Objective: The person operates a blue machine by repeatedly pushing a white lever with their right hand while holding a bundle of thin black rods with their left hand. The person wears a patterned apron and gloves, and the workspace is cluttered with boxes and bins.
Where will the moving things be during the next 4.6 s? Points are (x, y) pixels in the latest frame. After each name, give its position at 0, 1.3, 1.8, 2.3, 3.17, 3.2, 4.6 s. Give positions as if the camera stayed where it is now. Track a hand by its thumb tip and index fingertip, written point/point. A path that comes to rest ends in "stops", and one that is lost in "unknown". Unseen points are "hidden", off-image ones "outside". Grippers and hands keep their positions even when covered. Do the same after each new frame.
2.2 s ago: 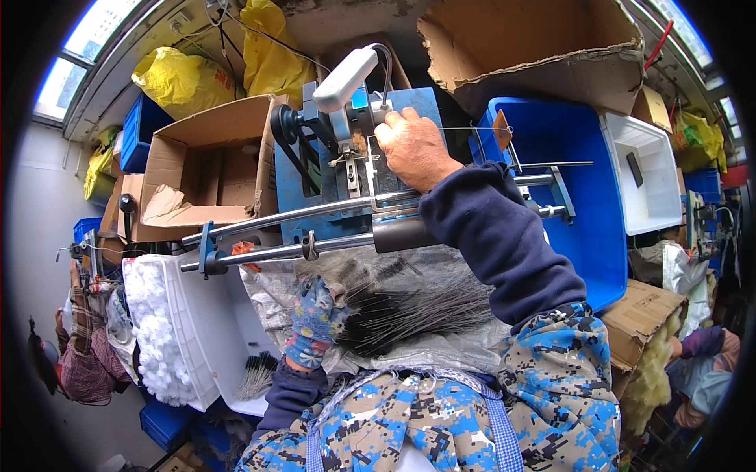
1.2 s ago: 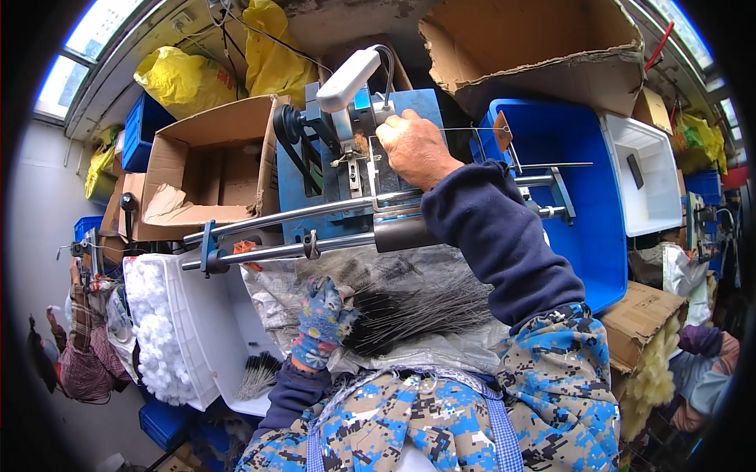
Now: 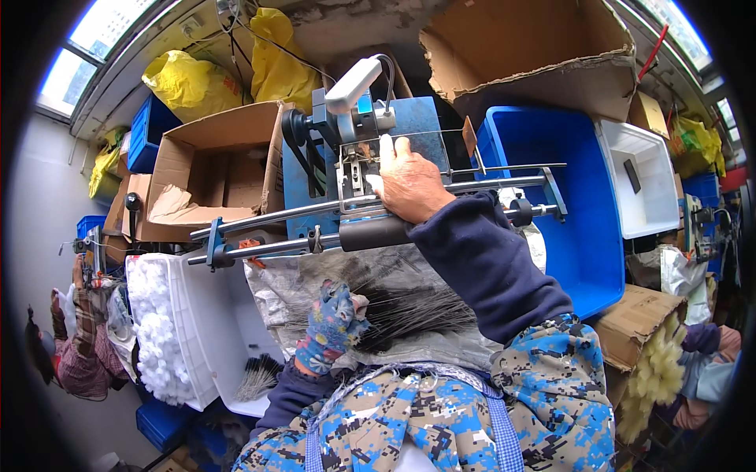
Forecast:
sliding metal carriage with dark grip: (385, 232) (421, 227) (421, 227) (421, 227) (421, 227) (421, 227) (388, 232)
thin wire brush rod: hidden hidden hidden (459, 139) (453, 131) (453, 131) (416, 134)
left hand: (363, 320)/(366, 303) (367, 312)/(361, 298) (344, 303)/(330, 274) (339, 306)/(334, 292) (346, 311)/(341, 287) (346, 310)/(343, 288) (367, 316)/(372, 299)
right hand: (372, 180)/(389, 140) (433, 293)/(420, 268) (437, 165)/(426, 150) (398, 142)/(396, 138) (394, 146)/(392, 143) (394, 146)/(392, 144) (375, 180)/(393, 140)

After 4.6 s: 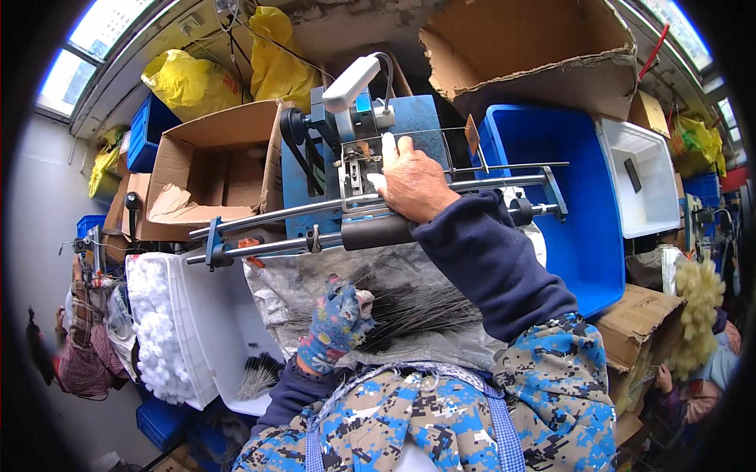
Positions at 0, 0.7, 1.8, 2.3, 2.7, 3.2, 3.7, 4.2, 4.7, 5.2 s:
sliding metal carriage with dark grip: (387, 231) (422, 226) (422, 227) (422, 227) (422, 227) (422, 227) (424, 227) (399, 228) (413, 223) (420, 226)
thin wire brush rod: hidden hidden hidden (457, 132) (455, 131) (456, 132) (445, 131) (429, 130) (435, 130) (433, 148)
left hand: (366, 315)/(371, 298) (361, 305)/(364, 294) (359, 309)/(351, 287) (334, 308)/(326, 281) (342, 307)/(341, 289) (347, 307)/(348, 291) (349, 309)/(350, 295) (355, 313)/(358, 303) (337, 319)/(335, 304) (315, 310)/(311, 301)
right hand: (375, 179)/(392, 139) (432, 155)/(438, 130) (437, 219)/(416, 214) (396, 145)/(396, 139) (395, 146)/(395, 141) (394, 146)/(395, 142) (399, 152)/(411, 128) (384, 172)/(402, 137) (406, 175)/(417, 147) (475, 165)/(470, 168)

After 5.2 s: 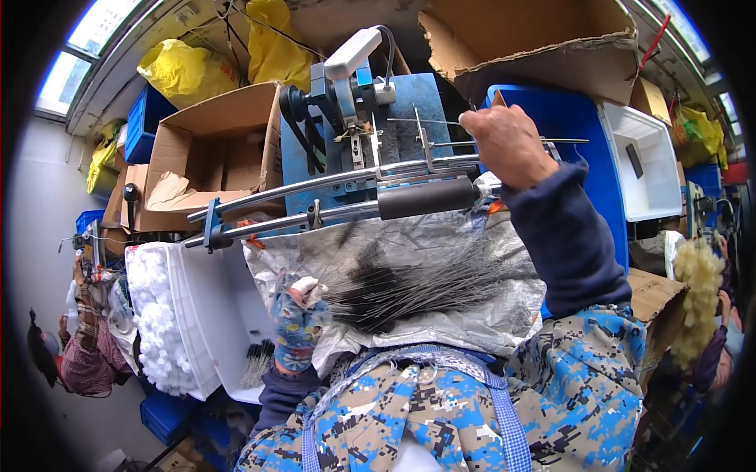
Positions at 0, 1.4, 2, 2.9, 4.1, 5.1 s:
sliding metal carriage with dark grip: (426, 198) (426, 198) (426, 198) (384, 206) (427, 198) (427, 198)
thin wire brush rod: hidden (466, 110) (466, 106) (413, 108) hidden hidden
left hand: (318, 288)/(315, 278) (330, 296)/(323, 267) (347, 298)/(344, 277) (349, 295)/(351, 282) (361, 265)/(360, 255) (333, 285)/(328, 266)
right hand: (481, 139)/(477, 143) (406, 118)/(405, 114) (401, 118)/(399, 115) (370, 152)/(390, 112) (375, 253)/(356, 233) (394, 122)/(392, 119)

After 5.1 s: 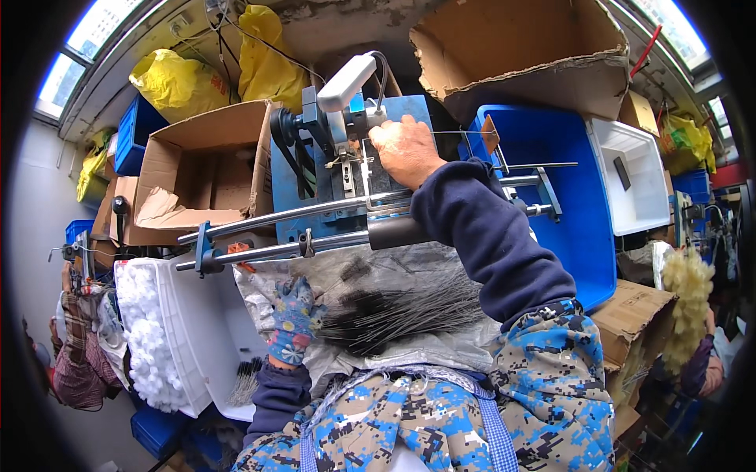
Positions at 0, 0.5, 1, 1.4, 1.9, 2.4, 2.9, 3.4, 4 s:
sliding metal carriage with dark grip: (413, 230) (413, 229) (367, 237) (409, 230) (415, 230) stops
thin wire brush rod: (449, 131) (428, 132) (399, 134) (424, 132) (440, 186) hidden hidden hidden hidden
thin wire brush rod: hidden hidden hidden hidden hidden (416, 155) (458, 138) stops
left hand: (321, 310)/(316, 292) (317, 309)/(312, 293) (323, 312)/(320, 293) (316, 311)/(314, 295) (294, 302)/(290, 291) (332, 300)/(329, 282) (324, 301)/(317, 287) (325, 309)/(317, 295) (333, 313)/(334, 291)
right hand: (380, 148)/(378, 145) (397, 171)/(410, 136) (353, 183)/(372, 140) (402, 176)/(412, 149) (464, 202)/(457, 201) (421, 179)/(401, 169) (395, 145)/(395, 142) stops

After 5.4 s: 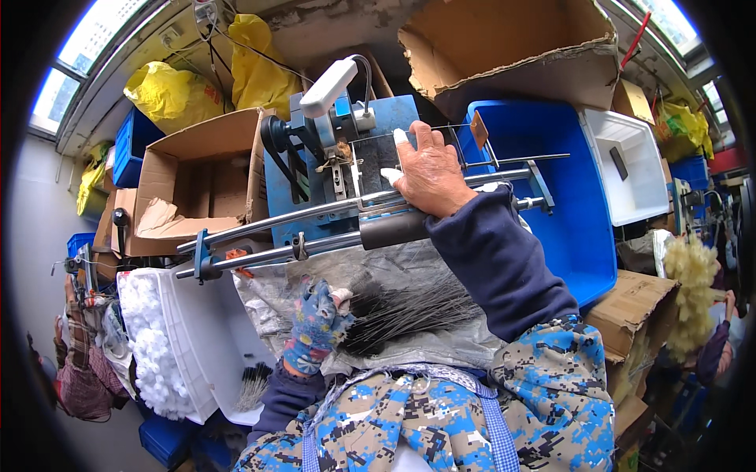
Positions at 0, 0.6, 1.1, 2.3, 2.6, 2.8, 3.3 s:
sliding metal carriage with dark grip: (406, 229) (376, 234) (409, 228) stops
thin wire brush rod: (423, 130) (393, 134) (418, 130) hidden hidden hidden hidden
left hand: (349, 316)/(346, 293) (341, 318)/(327, 297) (340, 314)/(329, 295) (321, 312)/(312, 287) (324, 309)/(319, 291) stops
right hand: (392, 177)/(405, 141) (364, 182)/(378, 143) (437, 141)/(431, 138) (382, 148)/(380, 143) stops

